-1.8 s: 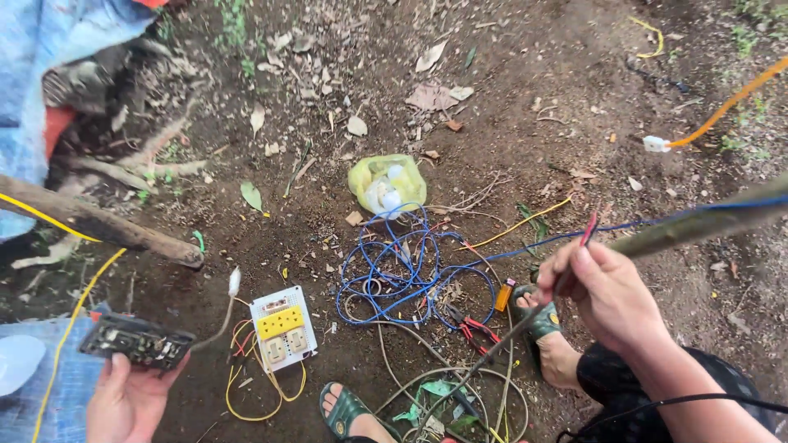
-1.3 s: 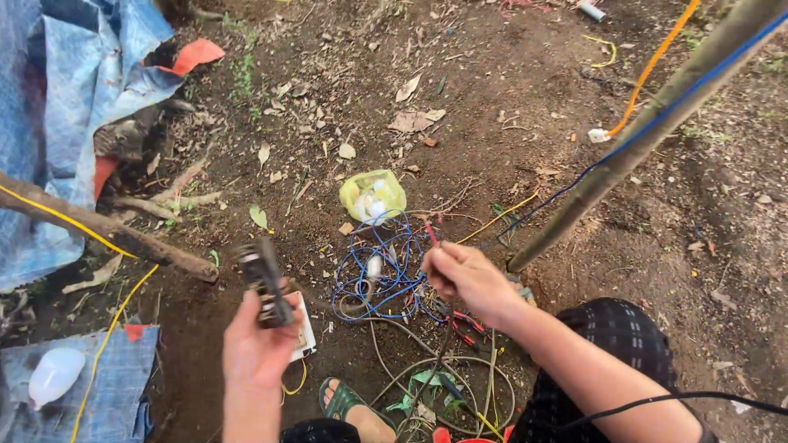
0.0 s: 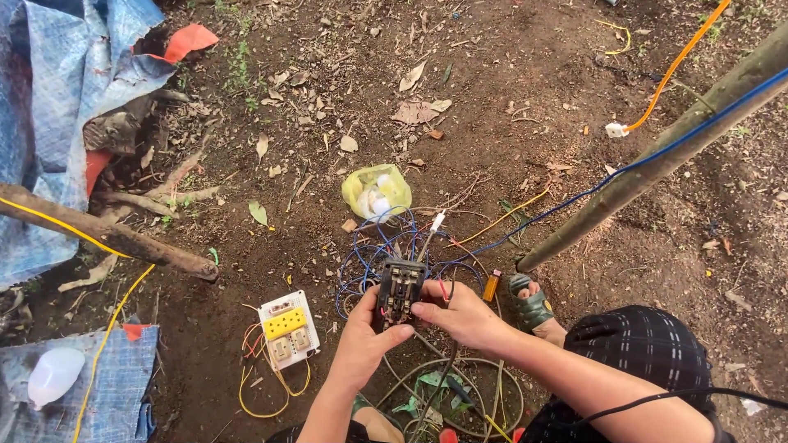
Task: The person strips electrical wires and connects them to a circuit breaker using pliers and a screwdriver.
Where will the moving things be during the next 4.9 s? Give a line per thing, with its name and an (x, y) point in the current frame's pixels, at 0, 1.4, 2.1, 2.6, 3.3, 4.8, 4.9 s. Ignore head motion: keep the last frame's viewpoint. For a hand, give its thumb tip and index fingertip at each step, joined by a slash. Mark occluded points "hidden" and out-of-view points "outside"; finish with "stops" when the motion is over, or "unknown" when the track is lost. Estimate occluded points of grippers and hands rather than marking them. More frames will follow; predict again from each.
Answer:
black knife-switch circuit breaker: (400, 292) (291, 303) (299, 296) (347, 284) (370, 286) (392, 287) (392, 287)
black-handled screwdriver: (458, 389) (458, 389) (445, 366) (459, 259) (438, 274) (426, 292) (426, 292)
left hand: (409, 332)/(399, 288) (313, 338)/(295, 302) (324, 332)/(303, 296) (361, 327)/(338, 278) (376, 324)/(364, 276) (401, 330)/(387, 281) (401, 331)/(387, 282)
right hand: (417, 312)/(415, 314) (456, 331)/(459, 329) (442, 372)/(455, 367) (464, 258)/(454, 237) (431, 292)/(429, 281) (416, 312)/(421, 310) (416, 311)/(422, 311)

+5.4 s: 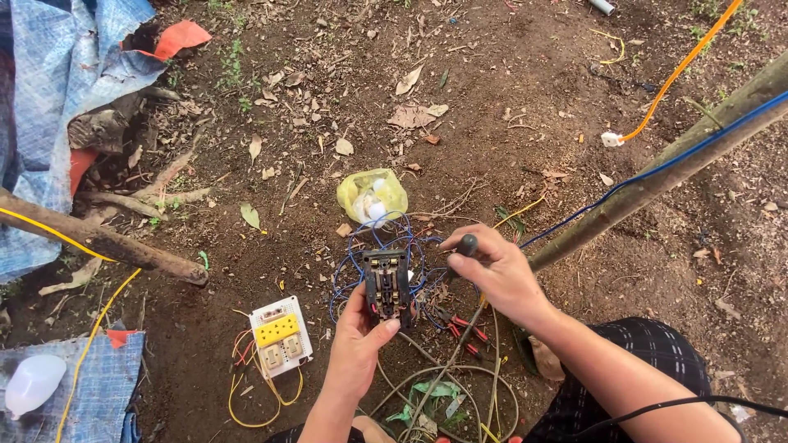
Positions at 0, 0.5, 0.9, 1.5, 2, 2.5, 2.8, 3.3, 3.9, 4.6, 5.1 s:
black knife-switch circuit breaker: (387, 284) (384, 282) (384, 284) (382, 281) (386, 281) (390, 281) (382, 283) (373, 277) (353, 287) (338, 293) (332, 293)
black-handled screwdriver: (462, 252) (475, 247) (466, 254) (466, 255) (432, 282) (429, 287) (434, 279) (448, 298) (413, 345) (382, 338) (378, 338)
left hand: (397, 327)/(381, 279) (382, 313)/(377, 276) (383, 311)/(380, 275) (377, 304)/(379, 274) (380, 304)/(381, 276) (382, 306)/(382, 275) (374, 302)/(372, 275) (369, 297)/(363, 272) (343, 294)/(355, 281) (342, 295)/(351, 283) (334, 294)/(344, 284)
right hand: (449, 260)/(444, 249) (462, 252)/(457, 241) (456, 260)/(451, 250) (456, 264)/(448, 254) (420, 300)/(420, 295) (416, 313)/(423, 298) (425, 292)/(424, 285) (445, 318)/(443, 296) (425, 378)/(419, 363) (387, 374)/(380, 364) (382, 373)/(375, 363)

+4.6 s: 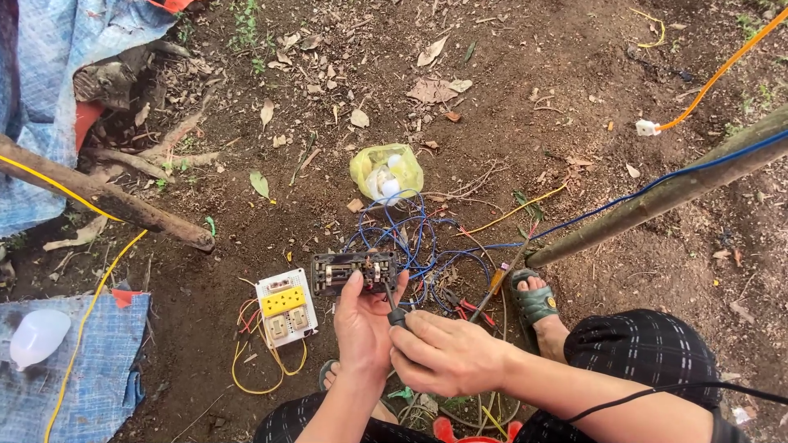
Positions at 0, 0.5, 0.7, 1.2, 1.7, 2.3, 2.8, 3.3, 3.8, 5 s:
black knife-switch circuit breaker: (353, 272) (348, 272) (352, 272) (356, 273) (350, 267) (364, 266) (339, 265) (373, 279) (404, 285) (394, 278)
black-handled screwdriver: (399, 322) (394, 322) (395, 319) (400, 319) (415, 321) (423, 323) (415, 330) (465, 281) (463, 288) (454, 314)
left hand: (357, 275)/(366, 263) (349, 273)/(360, 263) (348, 271)/(362, 267) (346, 272)/(368, 264) (366, 273)/(370, 266) (376, 274)/(392, 273) (354, 270)/(351, 253) (386, 301)/(382, 275) (423, 323)/(406, 277) (394, 283)/(393, 263)
right hand: (401, 358)/(395, 348) (395, 357)/(390, 346) (400, 356)/(388, 345) (409, 358)/(400, 348) (407, 357)/(408, 341) (415, 315)/(393, 313) (419, 348)/(400, 325) (460, 299)/(452, 271) (444, 312)/(437, 287) (470, 327)/(450, 297)

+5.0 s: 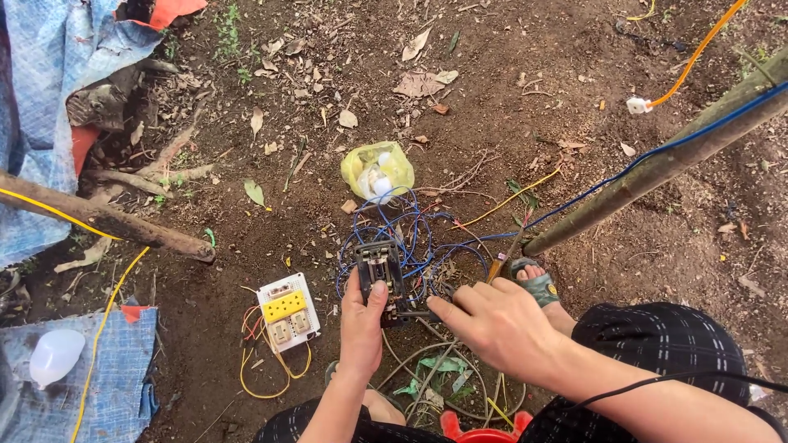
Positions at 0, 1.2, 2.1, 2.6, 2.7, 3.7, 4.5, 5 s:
black knife-switch circuit breaker: (382, 279) (389, 280) (390, 281) (391, 283) (394, 282) (399, 286) (383, 275) (389, 281)
black-handled screwdriver: (441, 313) (454, 294) (449, 300) (459, 295) (459, 296) (456, 300) (454, 300) (447, 308)
left hand: (381, 284)/(381, 264) (409, 319)/(395, 262) (417, 322)/(388, 259) (417, 325)/(401, 268) (420, 327)/(403, 272) (413, 321)/(405, 276) (401, 310)/(385, 267) (405, 315)/(391, 276)
right hand: (458, 325)/(436, 296) (466, 301)/(454, 274) (460, 310)/(448, 282) (468, 307)/(455, 277) (469, 308)/(457, 280) (466, 311)/(454, 283) (463, 310)/(455, 282) (454, 319)/(447, 289)

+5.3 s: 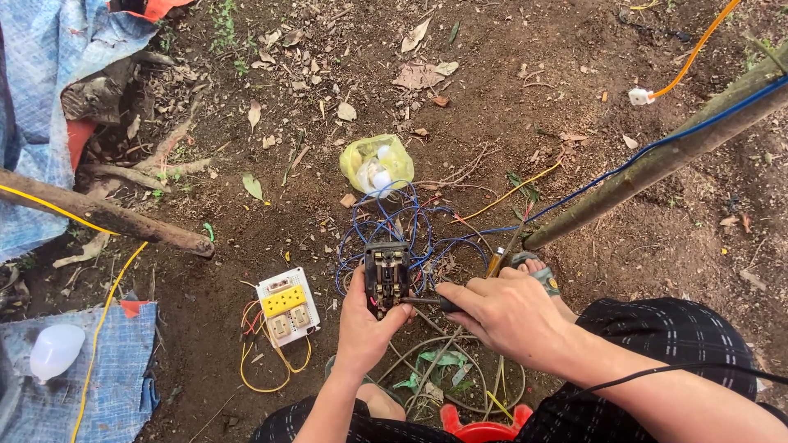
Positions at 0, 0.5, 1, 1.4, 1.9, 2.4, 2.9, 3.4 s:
black knife-switch circuit breaker: (388, 276) (389, 278) (393, 279) (385, 277) (391, 281) (398, 287) (402, 289) (393, 285)
left hand: (404, 310)/(389, 270) (404, 311)/(389, 270) (408, 310)/(394, 272) (403, 312)/(388, 267) (402, 316)/(393, 271) (409, 324)/(388, 263) (408, 328)/(397, 266) (406, 320)/(386, 258)
right hand: (453, 315)/(445, 285) (453, 317)/(443, 287) (452, 318)/(448, 296) (461, 307)/(452, 283) (457, 312)/(445, 286) (463, 322)/(447, 294) (463, 327)/(447, 301) (451, 319)/(443, 291)

